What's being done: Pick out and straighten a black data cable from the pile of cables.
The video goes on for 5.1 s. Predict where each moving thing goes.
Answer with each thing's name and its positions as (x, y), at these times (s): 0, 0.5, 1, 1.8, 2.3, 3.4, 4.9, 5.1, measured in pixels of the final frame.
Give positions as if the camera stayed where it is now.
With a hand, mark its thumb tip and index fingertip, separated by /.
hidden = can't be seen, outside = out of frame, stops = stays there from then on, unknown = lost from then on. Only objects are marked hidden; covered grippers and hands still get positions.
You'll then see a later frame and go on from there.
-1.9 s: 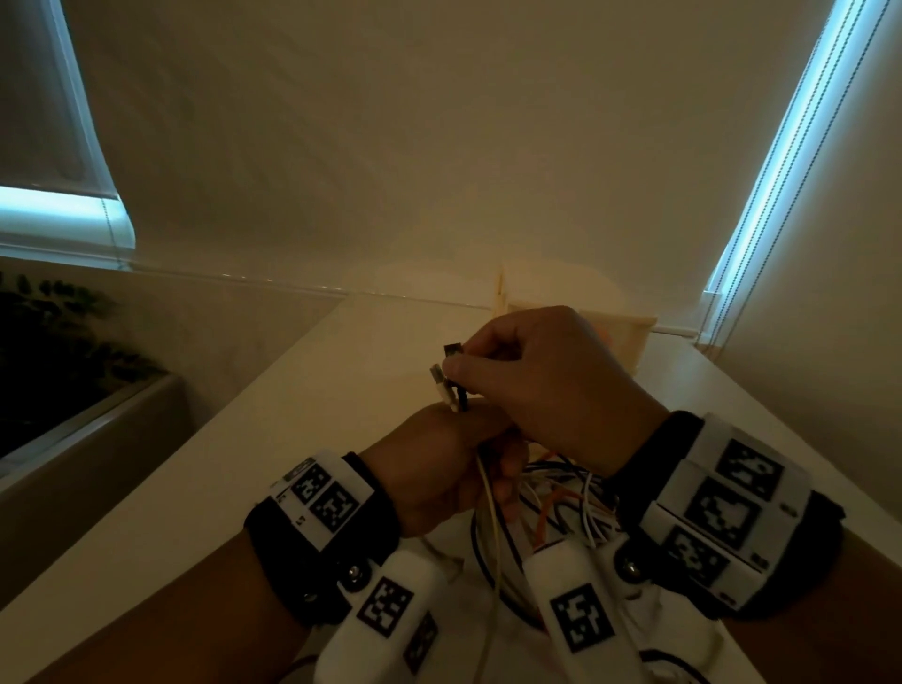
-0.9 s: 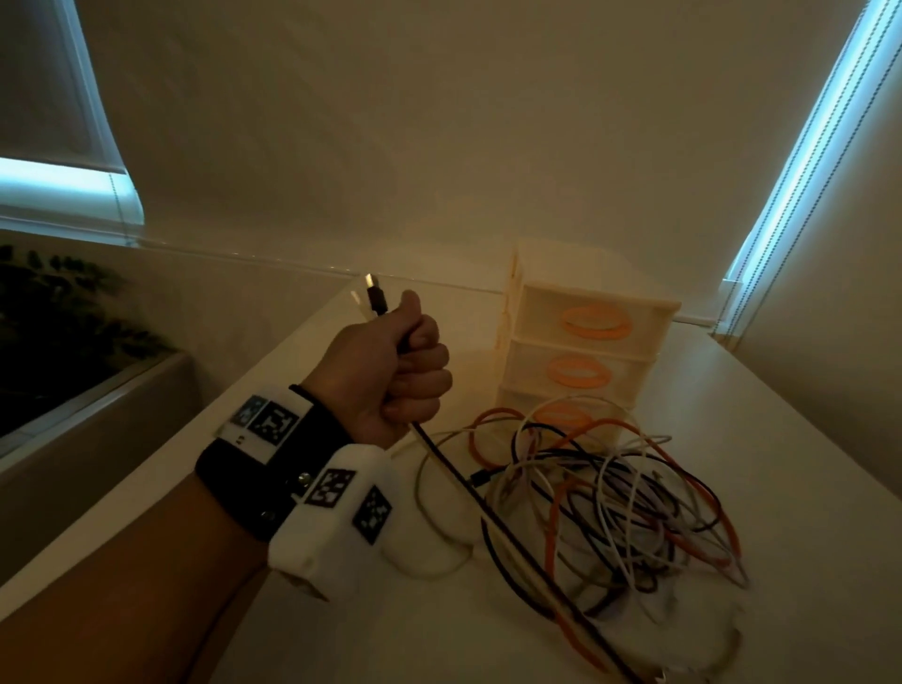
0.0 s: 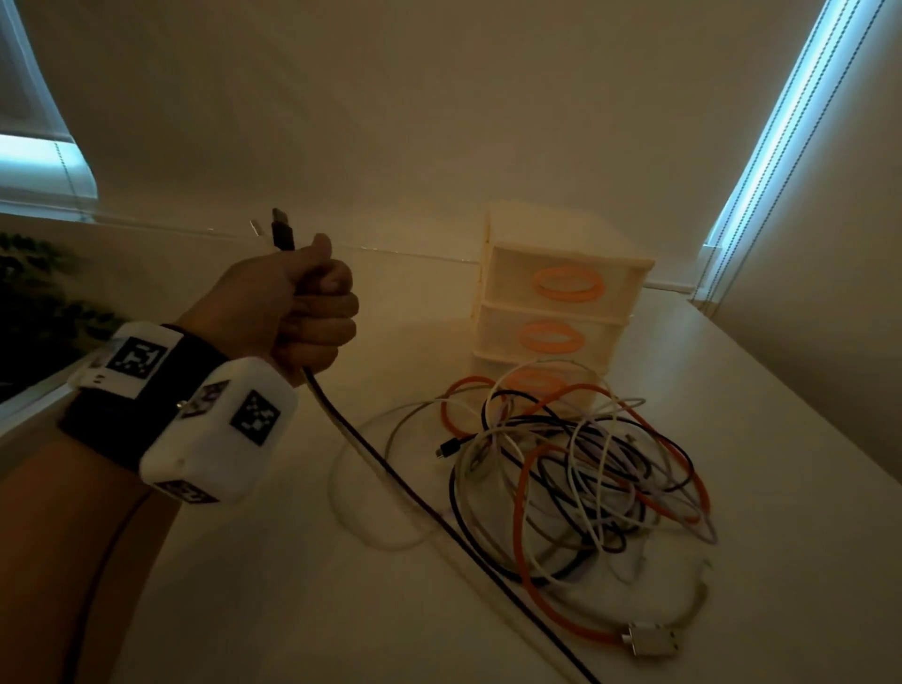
black and white USB cable pair: hidden hidden hidden (390, 502) (367, 500) (361, 447) (378, 496) (378, 498)
beige cable with white plug: (388, 448) (388, 448) (388, 448) (388, 448) (388, 448) (410, 397) (446, 466) (446, 466)
tangled pile of cables: (571, 479) (571, 479) (571, 479) (571, 479) (549, 470) (549, 475) (564, 472) (559, 471)

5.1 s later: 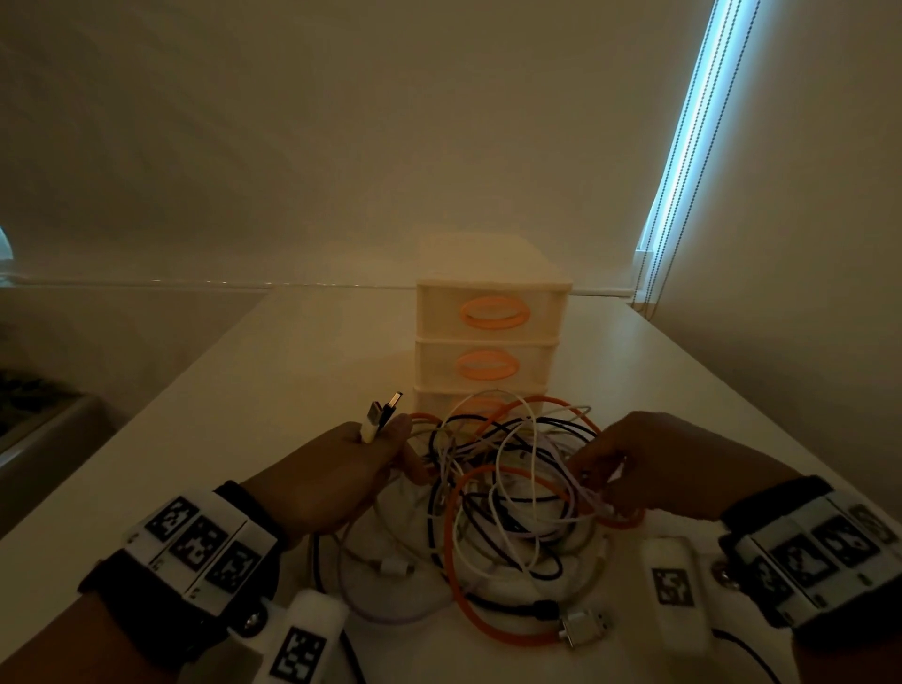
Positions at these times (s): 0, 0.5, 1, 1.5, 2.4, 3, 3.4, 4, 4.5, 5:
black and white USB cable pair: (316, 558) (317, 559) (324, 558) (321, 560) (340, 545) (309, 521) (293, 537) (278, 519) (286, 513) (274, 460)
beige cable with white plug: (378, 515) (378, 515) (378, 515) (389, 534) (375, 563) (368, 565) (368, 565) (319, 639) (410, 345) (345, 389)
tangled pile of cables: (510, 496) (512, 493) (513, 489) (540, 484) (496, 478) (510, 473) (498, 495) (517, 444) (481, 493) (603, 442)
left hand: (410, 412)/(429, 481) (412, 415)/(428, 481) (417, 415)/(439, 485) (412, 414)/(435, 483) (418, 404)/(411, 445) (356, 386)/(367, 403) (377, 428)/(385, 470) (359, 412)/(366, 440) (361, 368)/(389, 406) (252, 312)/(263, 339)
right hand: (611, 497)/(564, 480) (576, 438)/(591, 482) (574, 458)/(565, 439) (608, 407)/(599, 418) (524, 402)/(509, 402) (595, 402)/(592, 390) (522, 437)/(513, 432) (368, 632)/(392, 598) (431, 348)/(447, 363) (400, 551)/(435, 545)

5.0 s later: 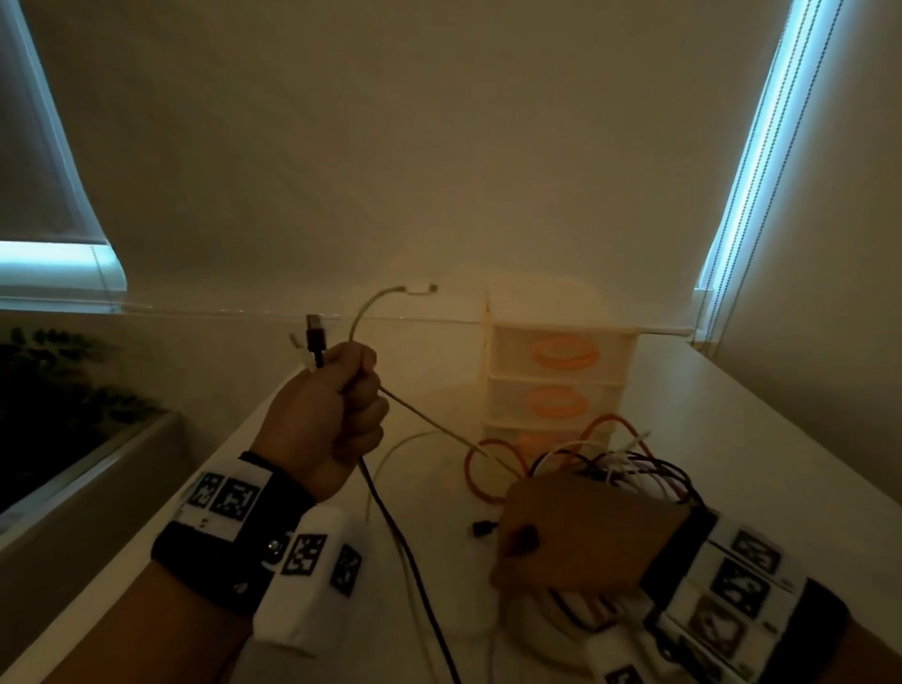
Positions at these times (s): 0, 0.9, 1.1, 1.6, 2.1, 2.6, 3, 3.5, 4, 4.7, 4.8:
black and white USB cable pair: (369, 482) (445, 556) (451, 553) (455, 552) (397, 480) (414, 501) (461, 518) (440, 509) (316, 497) (393, 512) (429, 542)
beige cable with white plug: (430, 420) (567, 362) (543, 402) (487, 438) (462, 457) (470, 476) (478, 470) (472, 474) (412, 432) (441, 448) (478, 496)
tangled pile of cables: (613, 468) (613, 468) (613, 468) (613, 468) (613, 468) (613, 468) (613, 468) (613, 468) (631, 505) (687, 497) (687, 497)
left hand: (354, 348)/(366, 373) (480, 421)/(515, 449) (472, 408)/(514, 421) (479, 410)/(515, 447) (371, 353)/(392, 387) (419, 368)/(422, 403) (463, 394)/(474, 433) (423, 383)/(428, 404) (275, 353)/(272, 365) (377, 355)/(367, 372) (449, 398)/(437, 425)
right hand: (484, 579)/(512, 577) (577, 388)/(552, 392) (553, 426)/(537, 431) (507, 449)/(507, 470) (526, 477)/(524, 496) (558, 447)/(559, 473) (511, 463)/(500, 470) (518, 515)/(507, 504) (590, 515)/(577, 479) (543, 463)/(549, 498) (555, 440)/(549, 468)

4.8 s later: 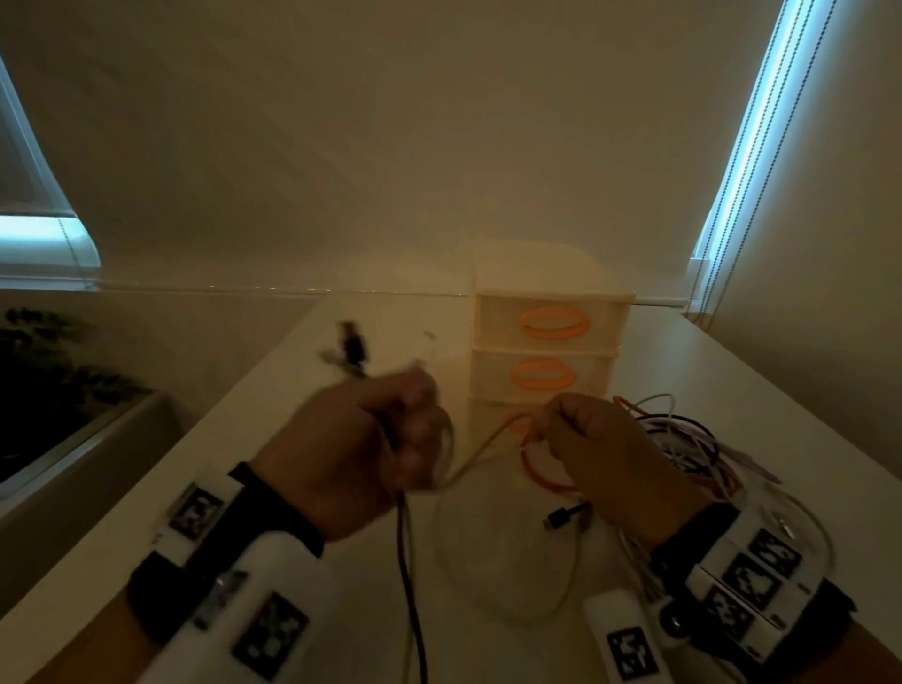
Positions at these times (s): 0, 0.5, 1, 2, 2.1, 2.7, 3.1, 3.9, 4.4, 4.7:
black and white USB cable pair: (402, 522) (439, 515) (452, 538) (406, 519) (428, 522) (420, 527) (448, 528) (451, 524) (411, 507) (338, 485)
beige cable with white plug: (458, 472) (455, 447) (475, 459) (435, 424) (459, 423) (462, 463) (469, 454) (474, 448) (430, 429) (372, 409)
tangled pile of cables: (684, 465) (684, 465) (684, 465) (684, 465) (684, 465) (684, 465) (684, 465) (684, 465) (580, 541) (576, 520)
left hand: (424, 370)/(409, 399) (419, 372)/(430, 400) (436, 384)/(438, 411) (384, 353)/(385, 377) (406, 355)/(407, 382) (466, 402)/(459, 449) (451, 386)/(467, 424) (435, 386)/(450, 421) (380, 364)/(387, 386) (291, 344)/(285, 354)
right hand: (540, 413)/(534, 443) (489, 469)/(493, 488) (481, 497)/(480, 512) (493, 440)/(492, 379) (464, 461)/(452, 424) (512, 416)/(508, 437) (493, 451)/(476, 457) (598, 357)/(590, 363) (504, 488)/(506, 481) (557, 458)/(576, 463)

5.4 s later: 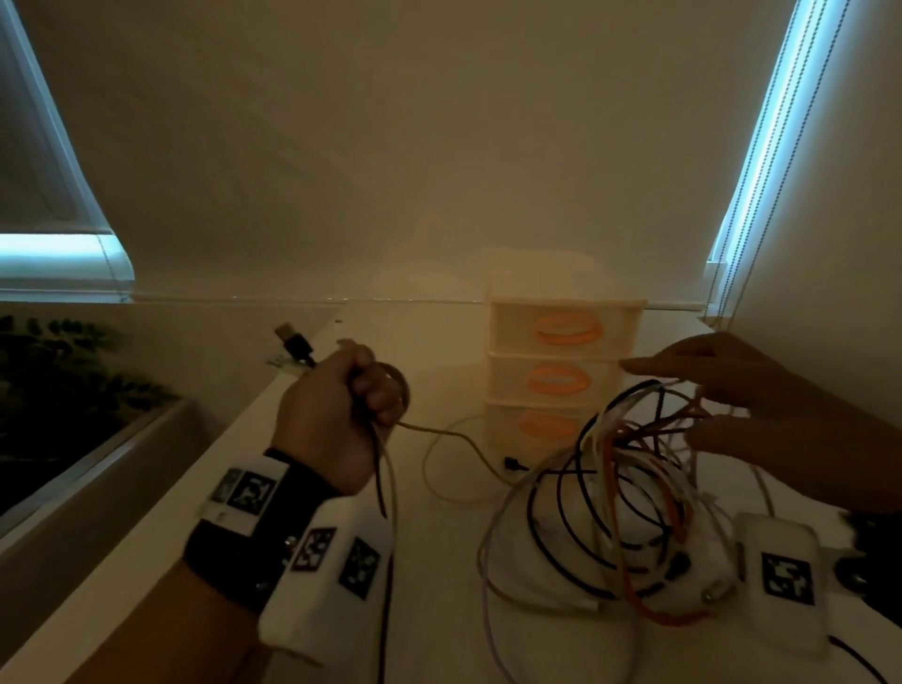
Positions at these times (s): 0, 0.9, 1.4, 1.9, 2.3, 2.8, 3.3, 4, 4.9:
black and white USB cable pair: (381, 487) (365, 493) (457, 505) (444, 510) (431, 505) (333, 472) (453, 536) (457, 504) (397, 486)
beige cable with white plug: (409, 423) (427, 454) (493, 453) (472, 438) (455, 431) (387, 403) (518, 480) (494, 441) (419, 409)
tangled pile of cables: (613, 508) (671, 490) (671, 490) (671, 490) (671, 490) (671, 490) (671, 490) (671, 490) (603, 519)
left hand: (361, 348)/(361, 367) (381, 350)/(366, 364) (471, 387)/(475, 426) (425, 382)/(429, 403) (405, 372)/(404, 390) (295, 333)/(277, 345) (511, 448)/(491, 489) (436, 379)/(448, 404) (353, 359)/(361, 371)
right hand: (664, 429)/(626, 377) (526, 417)/(524, 441) (509, 423)/(507, 443) (526, 417)/(519, 415) (507, 470)/(494, 445) (522, 451)/(523, 474) (571, 400)/(560, 415) (510, 475)/(505, 478) (581, 474)/(594, 467)

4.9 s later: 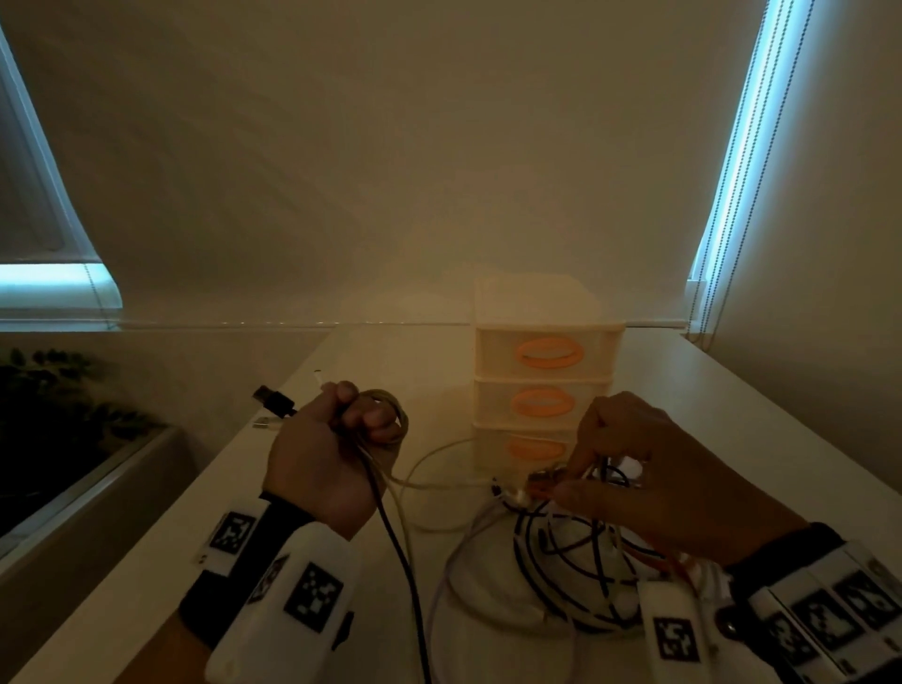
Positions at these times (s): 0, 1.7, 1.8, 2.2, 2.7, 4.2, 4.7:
black and white USB cable pair: (383, 515) hidden hidden hidden hidden (351, 513) (370, 511)
beige cable with white plug: (403, 437) hidden hidden hidden hidden (406, 465) (405, 536)

